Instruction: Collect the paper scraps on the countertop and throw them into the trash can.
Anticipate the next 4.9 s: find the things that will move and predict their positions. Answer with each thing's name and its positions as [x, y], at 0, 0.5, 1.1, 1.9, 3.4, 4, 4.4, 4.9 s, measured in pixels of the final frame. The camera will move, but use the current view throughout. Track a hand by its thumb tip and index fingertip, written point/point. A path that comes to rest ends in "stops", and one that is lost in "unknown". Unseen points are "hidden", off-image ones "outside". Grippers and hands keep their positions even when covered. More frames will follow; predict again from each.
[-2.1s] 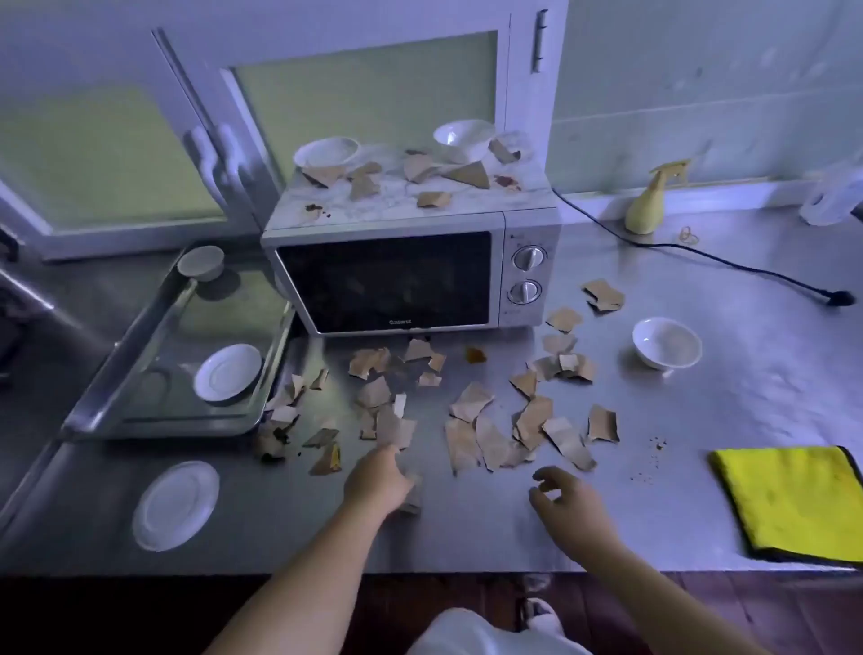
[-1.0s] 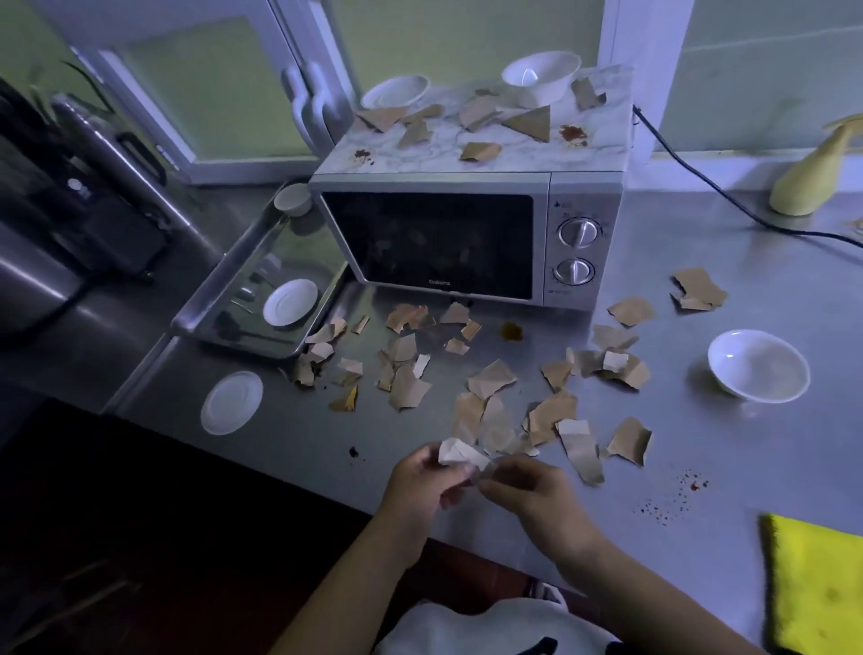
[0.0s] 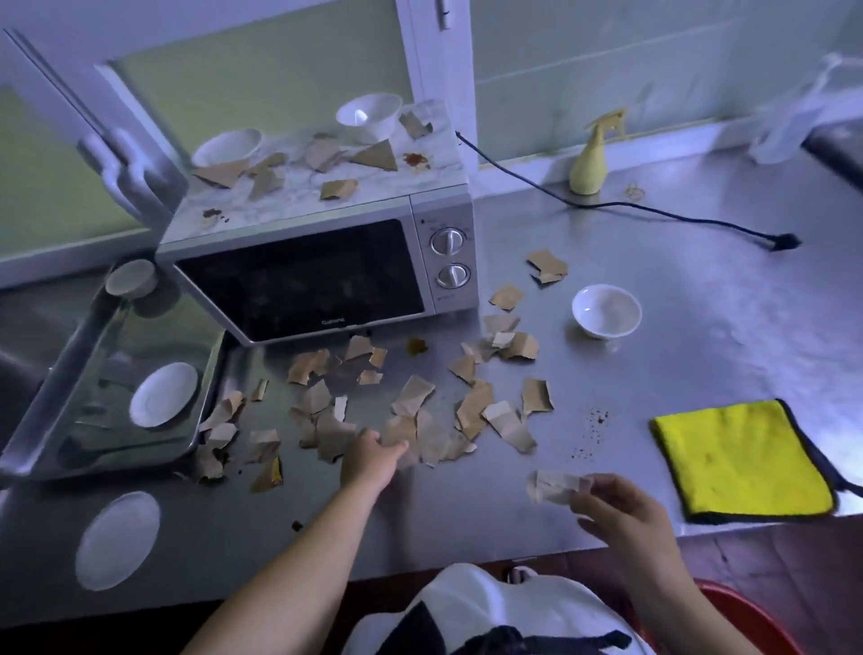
bunch of brown paper scraps: [556, 486] [551, 526] [446, 520] [359, 517] [558, 490] [488, 445] [467, 463] [480, 461]
long tan paper scrap: [398, 435] [397, 441] [377, 460] [346, 531] hidden hidden hidden hidden
pale brown paper scrap: [431, 439] [431, 439] [431, 439] [431, 439] [449, 465] [455, 442] hidden hidden
left hand: [405, 441]/[385, 445] [390, 448]/[381, 442] [364, 465]/[362, 460] [337, 520]/[353, 496] [439, 473]/[441, 460] [467, 450]/[446, 445] [451, 483]/[416, 427] [466, 480]/[457, 453]
right hand: [572, 501]/[578, 497] [565, 542]/[569, 540] [465, 520]/[460, 515] [386, 509]/[385, 494] [560, 496]/[573, 496] [492, 454]/[491, 446] [489, 474]/[470, 459] [488, 461]/[490, 460]

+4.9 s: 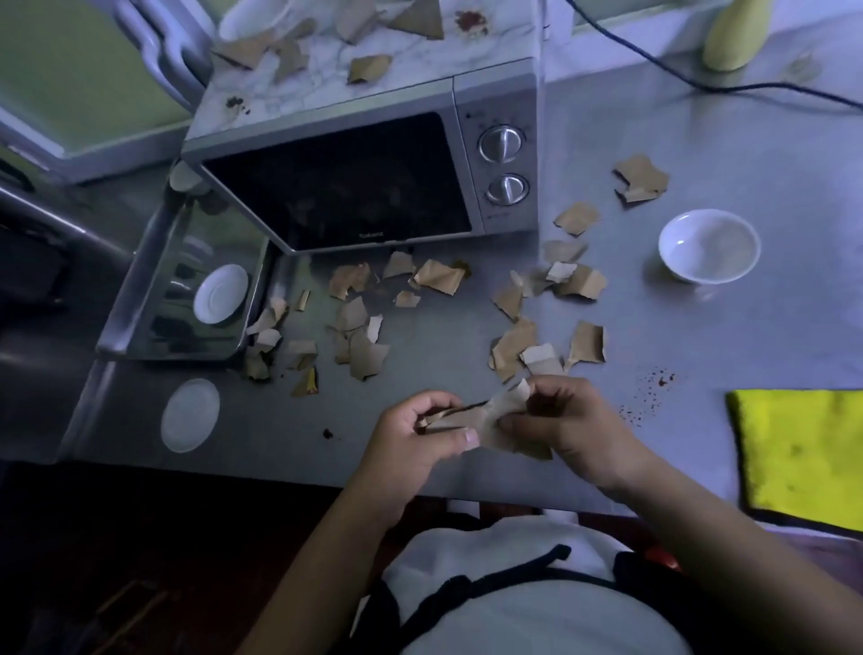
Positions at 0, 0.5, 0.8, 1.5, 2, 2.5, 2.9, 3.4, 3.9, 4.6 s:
bunch of brown paper scraps: [492, 420] [580, 400] [577, 432] [528, 463] [420, 412] [392, 445] [366, 448] [375, 433] [370, 405] [427, 406]
creased brown paper scrap: [440, 275] [440, 275] [443, 278] [439, 280] [408, 405] hidden hidden hidden hidden hidden
left hand: [474, 437]/[468, 409] [417, 314]/[416, 304] [428, 297]/[433, 274] [421, 285]/[422, 281] [377, 388]/[380, 380] [381, 421]/[365, 413] [368, 435]/[371, 423] [347, 423]/[365, 400] [352, 405]/[360, 386] [407, 413]/[401, 397]
right hand: [501, 422]/[505, 420] [596, 409]/[595, 402] [594, 452]/[587, 441] [534, 488]/[534, 472] [452, 419]/[460, 412] [396, 449]/[415, 440] [371, 456]/[370, 446] [400, 434]/[397, 419] [580, 364]/[594, 367] [614, 342]/[602, 329]

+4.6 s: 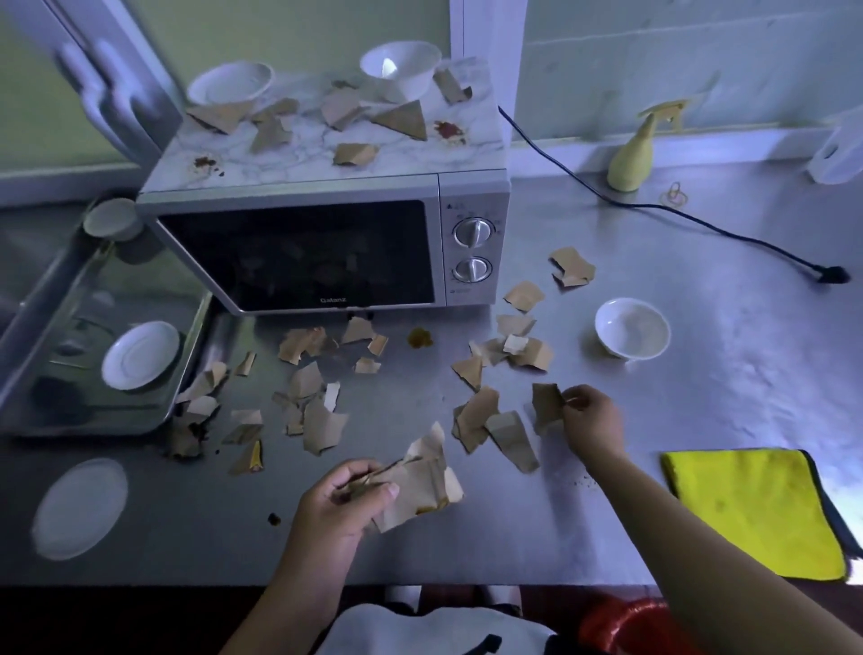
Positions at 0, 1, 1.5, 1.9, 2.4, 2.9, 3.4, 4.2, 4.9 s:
bunch of brown paper scraps: [414, 483] [518, 515] [516, 522] [448, 527] [431, 538] [486, 504] [443, 509] [391, 515] [353, 526]
curled brown paper scrap: [547, 405] [530, 511] hidden hidden hidden hidden hidden hidden hidden
long pale paper scrap: [512, 440] [512, 440] [512, 440] [510, 436] [523, 444] [512, 518] [431, 512] hidden hidden
left hand: [393, 492]/[386, 474] [504, 505]/[519, 486] [501, 530]/[495, 503] [424, 545]/[424, 528] [409, 556]/[399, 533] [466, 510]/[459, 486] [425, 513]/[441, 480] [369, 515]/[367, 506] [334, 526]/[329, 512]
right hand: [570, 411]/[559, 399] [528, 488]/[537, 485] [542, 485]/[541, 438] [511, 443]/[533, 433] [539, 438]/[526, 433] [533, 502]/[528, 503] [457, 494]/[444, 487] [475, 411]/[485, 392] [497, 404]/[491, 409]

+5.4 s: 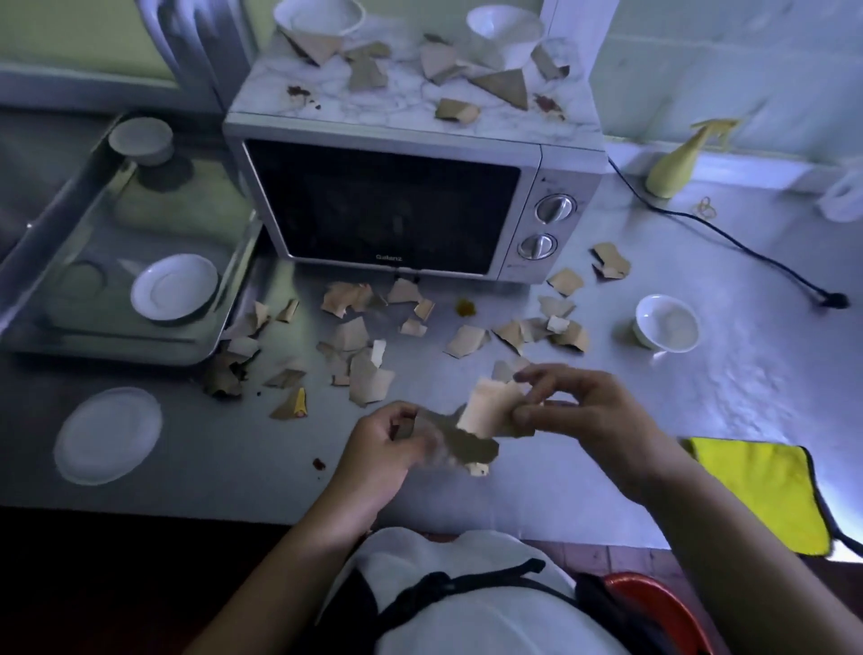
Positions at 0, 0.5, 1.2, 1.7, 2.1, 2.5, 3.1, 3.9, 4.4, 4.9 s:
bunch of brown paper scraps: [452, 442] [460, 455] [505, 474] [638, 497] [676, 497] [669, 448] [669, 459] [581, 458] [516, 432] [507, 458]
wide tan paper scrap: [492, 408] [462, 461] hidden hidden hidden hidden hidden hidden hidden hidden
creased pale paper scrap: [510, 370] [510, 370] [510, 370] [519, 371] [520, 368] [513, 385] [682, 450] [571, 464] hidden hidden
left hand: [442, 434]/[443, 423] [450, 444]/[458, 430] [492, 465]/[499, 451] [518, 386]/[504, 366] [512, 381]/[510, 368] [499, 392]/[497, 374] [652, 442]/[666, 415] [565, 456]/[562, 413] [384, 396]/[390, 382] [366, 383]/[371, 375]
right hand: [513, 416]/[523, 418] [478, 464]/[494, 462] [513, 486]/[509, 466] [639, 511]/[641, 498] [678, 507]/[684, 491] [671, 453]/[676, 443] [661, 460]/[671, 458] [584, 460]/[573, 451] [527, 428]/[524, 411] [520, 463]/[523, 440]

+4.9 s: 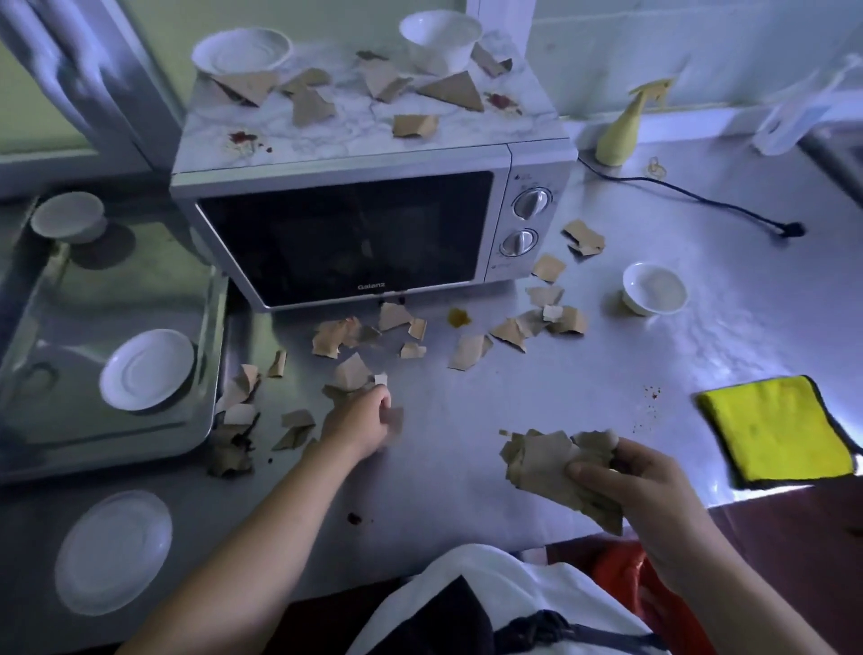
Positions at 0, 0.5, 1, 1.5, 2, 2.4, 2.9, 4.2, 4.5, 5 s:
bunch of brown paper scraps: [556, 469] [529, 473] [488, 480] [482, 492] [465, 488] [473, 479] [477, 470] [485, 464] [486, 466] [477, 484]
large brown paper scrap: [386, 421] [388, 425] [485, 467] [493, 483] hidden hidden hidden hidden hidden hidden
brown and yellow paper scrap: [310, 461] [310, 461] [310, 461] [310, 461] [310, 461] [313, 458] [315, 457] [318, 465] [339, 461] [478, 473]
left hand: [380, 420]/[384, 410] [383, 424]/[373, 428] [468, 484]/[459, 470] [474, 484]/[452, 414] [446, 487]/[443, 456] [313, 465]/[292, 452] [312, 459]/[299, 445] [316, 466]/[314, 464] [339, 465]/[331, 459] [444, 479]/[463, 478]
right hand: [570, 470]/[567, 446] [538, 471]/[540, 451] [493, 473]/[484, 458] [513, 476]/[485, 468] [489, 492]/[491, 470] [497, 489]/[499, 467] [497, 479]/[501, 460] [504, 473]/[507, 453] [508, 478]/[510, 457] [489, 486]/[488, 472]

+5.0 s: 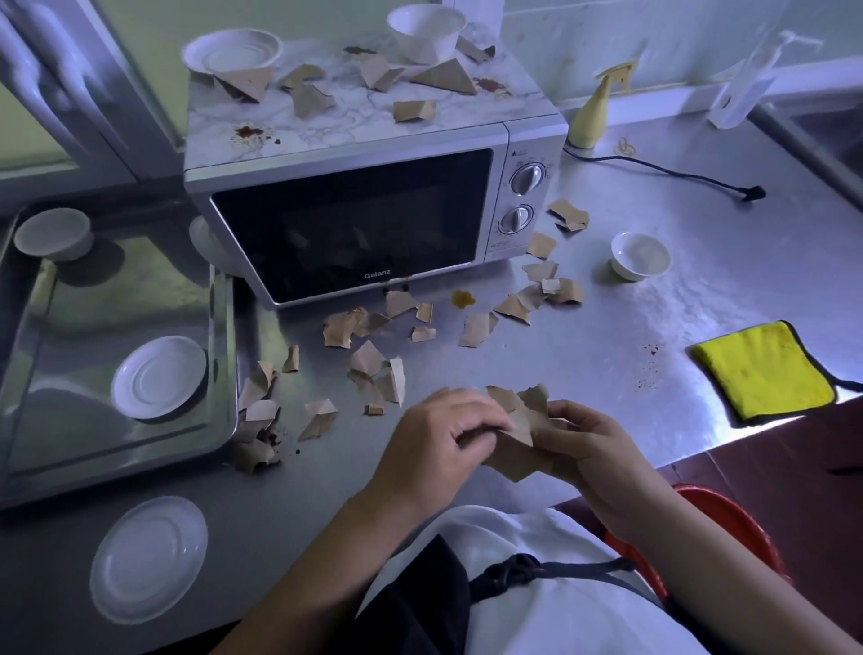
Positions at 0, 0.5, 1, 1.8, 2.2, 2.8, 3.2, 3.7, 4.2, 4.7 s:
bunch of brown paper scraps: [518, 432] [521, 419] [495, 430] [469, 432] [485, 414] [553, 399] [560, 439] [577, 398] [604, 421] [564, 445]
stained brown paper scrap: [254, 455] [254, 455] [254, 455] [265, 485] [383, 449] [548, 406] [562, 455] hidden hidden hidden
white-edged brown paper scrap: [392, 381] [392, 381] [392, 381] [392, 381] [392, 381] [392, 381] [392, 381] [392, 381] [397, 375] [417, 401]
left hand: [488, 430]/[508, 425] [488, 432]/[509, 424] [298, 447]/[312, 434] [257, 494]/[250, 487] [359, 449]/[362, 435] [540, 402]/[514, 387] [548, 439]/[530, 405] [420, 429]/[409, 418] [404, 390]/[393, 381] [412, 404]/[411, 410]
right hand: [528, 435]/[524, 424] [529, 428]/[523, 411] [516, 433]/[512, 422] [493, 432]/[486, 421] [507, 413]/[502, 403] [571, 398]/[552, 389] [563, 430]/[552, 425] [594, 389]/[586, 385] [625, 424]/[621, 415] [584, 449]/[581, 437]

